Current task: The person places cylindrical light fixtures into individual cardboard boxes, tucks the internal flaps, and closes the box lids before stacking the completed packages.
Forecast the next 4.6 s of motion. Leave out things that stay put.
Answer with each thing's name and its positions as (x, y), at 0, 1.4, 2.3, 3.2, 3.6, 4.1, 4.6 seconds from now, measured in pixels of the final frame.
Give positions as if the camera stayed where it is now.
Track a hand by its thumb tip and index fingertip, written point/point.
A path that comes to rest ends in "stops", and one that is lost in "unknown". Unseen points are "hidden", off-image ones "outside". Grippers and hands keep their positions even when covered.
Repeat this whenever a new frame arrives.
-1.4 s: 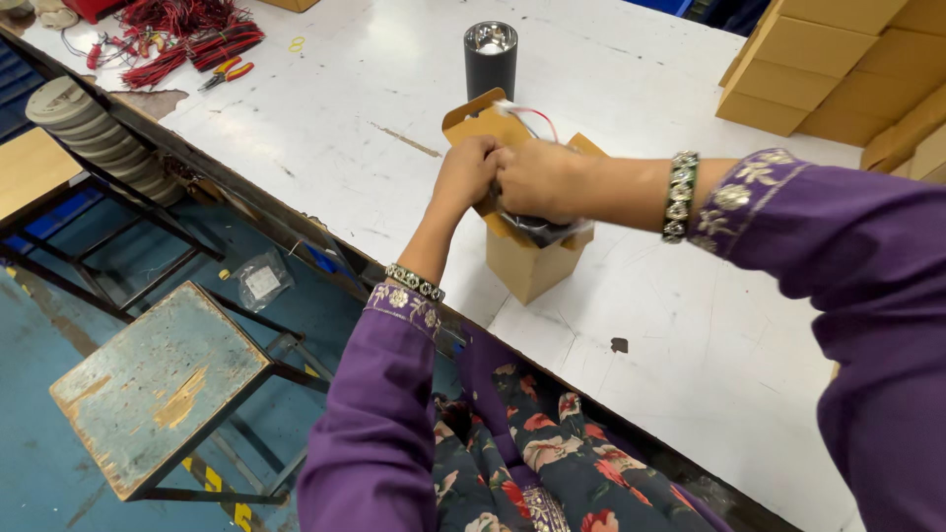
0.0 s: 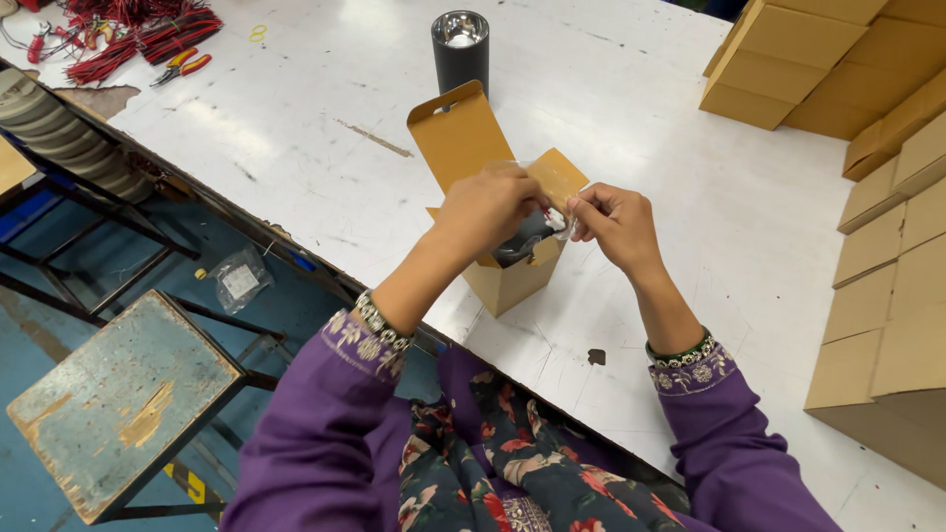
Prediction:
small brown cardboard box: (510, 263) (511, 258) (520, 282) (525, 278) (520, 277) (517, 274) (512, 271)
black cylindrical light fixture: (520, 241) (483, 212) (519, 279) hidden hidden hidden hidden
clear plastic bag: (550, 225) (504, 180) hidden hidden hidden hidden hidden
left hand: (534, 205)/(539, 205) (552, 219)/(553, 219) (507, 240)/(503, 206) (513, 317)/(502, 255) (516, 317)/(510, 281) (511, 366)/(502, 336) (532, 344)/(511, 297)
right hand: (572, 198)/(569, 210) (587, 199)/(579, 201) (551, 242)/(574, 196) (530, 328)/(548, 330) (528, 346)/(549, 347) (526, 348)/(547, 325) (525, 336)/(533, 331)

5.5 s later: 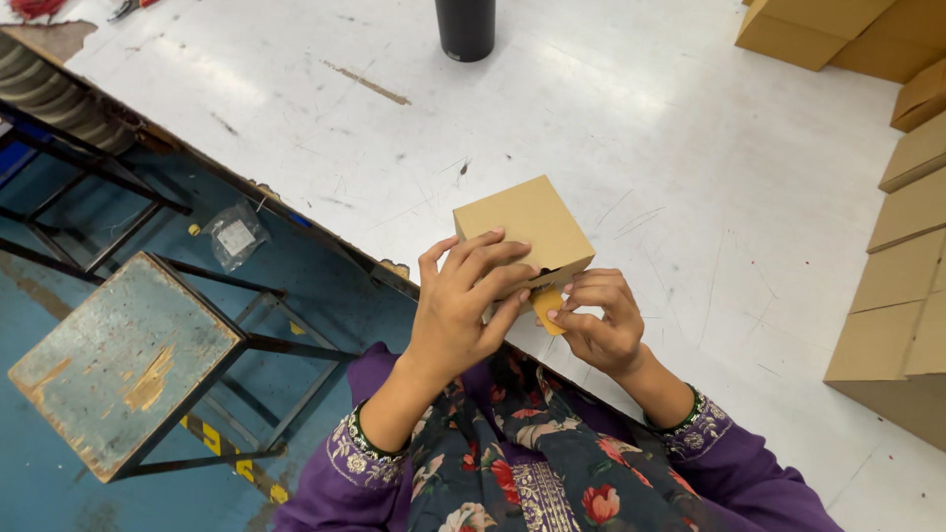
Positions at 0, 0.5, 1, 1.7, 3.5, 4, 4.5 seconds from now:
small brown cardboard box: (525, 241) (524, 242) (525, 245) (523, 242) outside outside outside
left hand: (522, 297)/(529, 271) (524, 298)/(530, 281) (517, 311)/(529, 284) (531, 307)/(529, 284) (512, 275)/(516, 261) (532, 303)/(537, 292) (524, 291)/(523, 285)
right hand: (538, 317)/(557, 316) (536, 324)/(554, 321) (549, 297)/(559, 289) (543, 296)/(554, 285) outside unknown

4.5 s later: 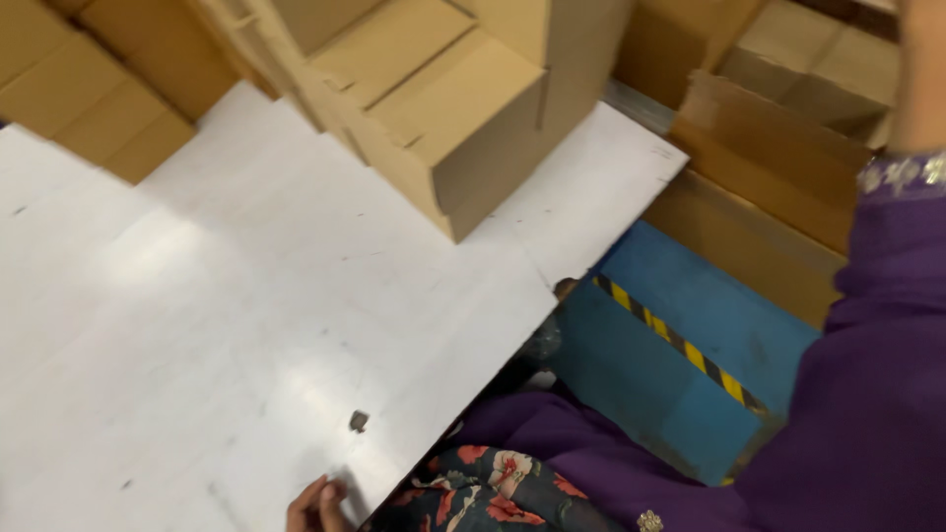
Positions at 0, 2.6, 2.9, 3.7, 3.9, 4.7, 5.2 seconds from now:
small brown cardboard box: hidden (257, 428) outside outside outside outside (250, 518)
left hand: (324, 479)/(318, 475) outside outside outside outside outside outside
right hand: (710, 33)/outside (339, 424)/(283, 349) outside/(156, 528) outside outside outside/(160, 517) (174, 416)/(154, 404)

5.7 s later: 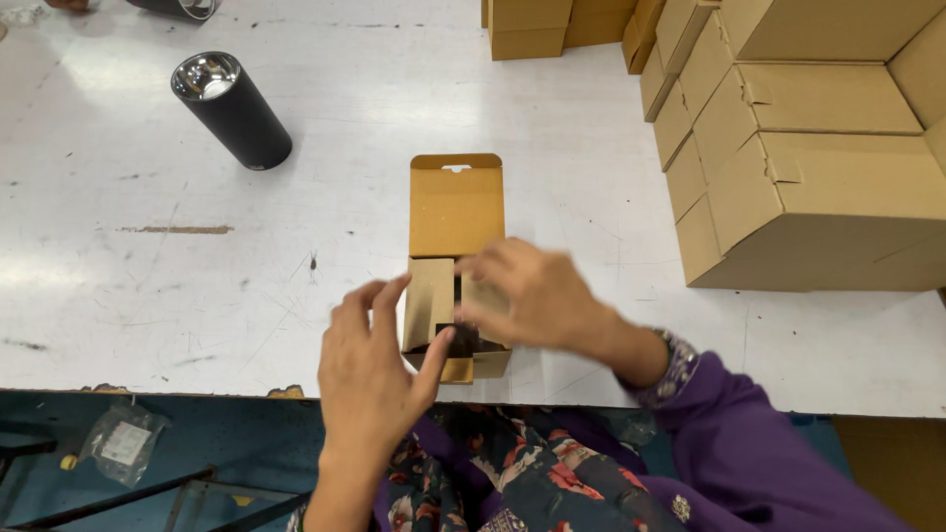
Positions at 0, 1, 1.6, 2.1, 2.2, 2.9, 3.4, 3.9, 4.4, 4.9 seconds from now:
small brown cardboard box: (458, 310) (434, 287) (435, 300) (410, 313) (411, 313) (382, 359) stops
clear plastic bag: hidden (438, 304) (438, 304) (436, 328) (430, 325) (368, 300) (364, 299) (360, 229) (422, 239) (364, 244)
left hand: (444, 333)/(404, 286) (390, 341)/(363, 310) (375, 338)/(299, 296) (411, 340)/(423, 301) (405, 344)/(414, 308) (289, 298)/(284, 289) (213, 288)/(229, 272) (188, 271)/(198, 253) (348, 342)/(295, 306) (379, 321)/(380, 284)
right hand: (469, 294)/(470, 257) (501, 241)/(481, 217) (505, 294)/(505, 216) (453, 371)/(454, 257) (449, 370)/(449, 258) (482, 300)/(498, 190) (415, 319)/(390, 234) (473, 194)/(450, 179) (483, 162)/(452, 166) (393, 248)/(359, 228)

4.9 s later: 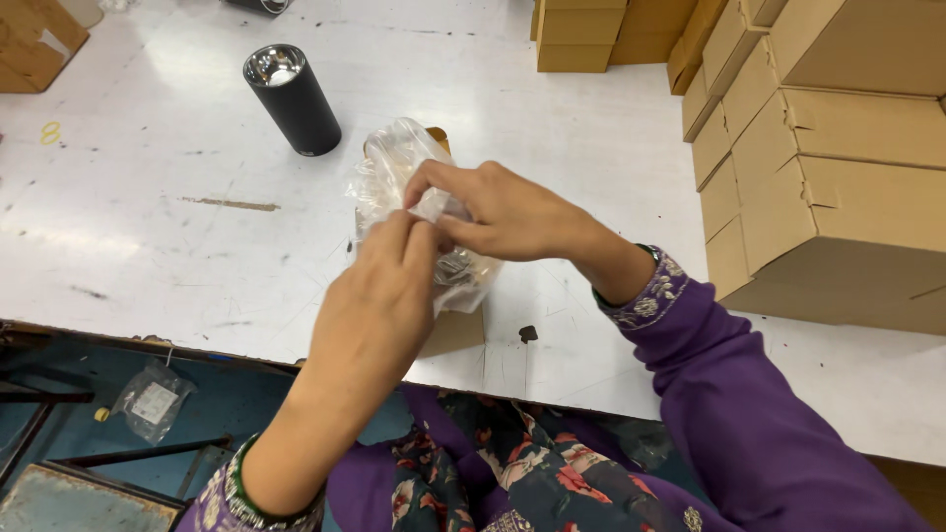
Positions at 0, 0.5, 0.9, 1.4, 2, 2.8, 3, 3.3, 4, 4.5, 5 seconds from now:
small brown cardboard box: (448, 318) (448, 318) (448, 318) (448, 318) (407, 285) (381, 313) (387, 310) (376, 307) (370, 312) (378, 301) (396, 286)
clear plastic bag: (421, 214) (420, 245) (428, 254) (389, 298) (363, 320) (372, 320) (356, 307) (336, 312) (341, 304) (387, 266) (387, 266)
left hand: (425, 285)/(432, 251) (467, 272)/(472, 265) (492, 230)/(482, 183) (478, 322)/(456, 232) (398, 341)/(396, 327) (394, 357)/(393, 350) (372, 345)/(376, 344) (366, 342)/(387, 337) (382, 325)/(390, 322) (252, 412)/(189, 358) (417, 351)/(325, 297)
right hand: (446, 222)/(418, 200) (424, 238)/(387, 234) (436, 269)/(399, 265) (535, 311)/(492, 143) (454, 344)/(424, 267) (418, 382)/(394, 303) (426, 363)/(401, 283) (428, 368)/(400, 267) (417, 369)/(398, 260) (450, 238)/(433, 191) (321, 174)/(352, 121)

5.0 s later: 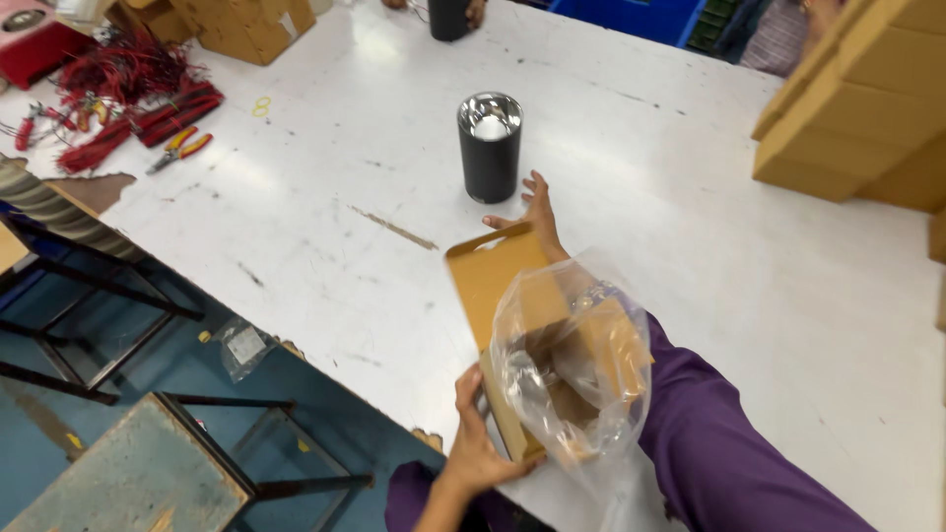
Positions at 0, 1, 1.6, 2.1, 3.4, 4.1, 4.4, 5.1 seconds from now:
small brown cardboard box: (550, 392) (529, 381) outside stops
clear plastic bag: (571, 362) (571, 362) (656, 443) (644, 429) outside outside outside outside
black cylindrical light fixture: (489, 148) (868, 261) outside (785, 503) (641, 505) outside stops
left hand: (545, 464)/(472, 372) (541, 444)/(471, 369) (660, 435)/(579, 354) (560, 352)/(555, 339) (552, 362)/(559, 351) (530, 378)/(530, 363) outside/(576, 460) (604, 466)/(620, 456)
right hand: (489, 221)/(535, 175) (768, 326)/(830, 237) outside (837, 444)/(724, 401) (623, 469)/(570, 458) (685, 528)/(596, 436) outside/(767, 438) (711, 503)/(690, 478)

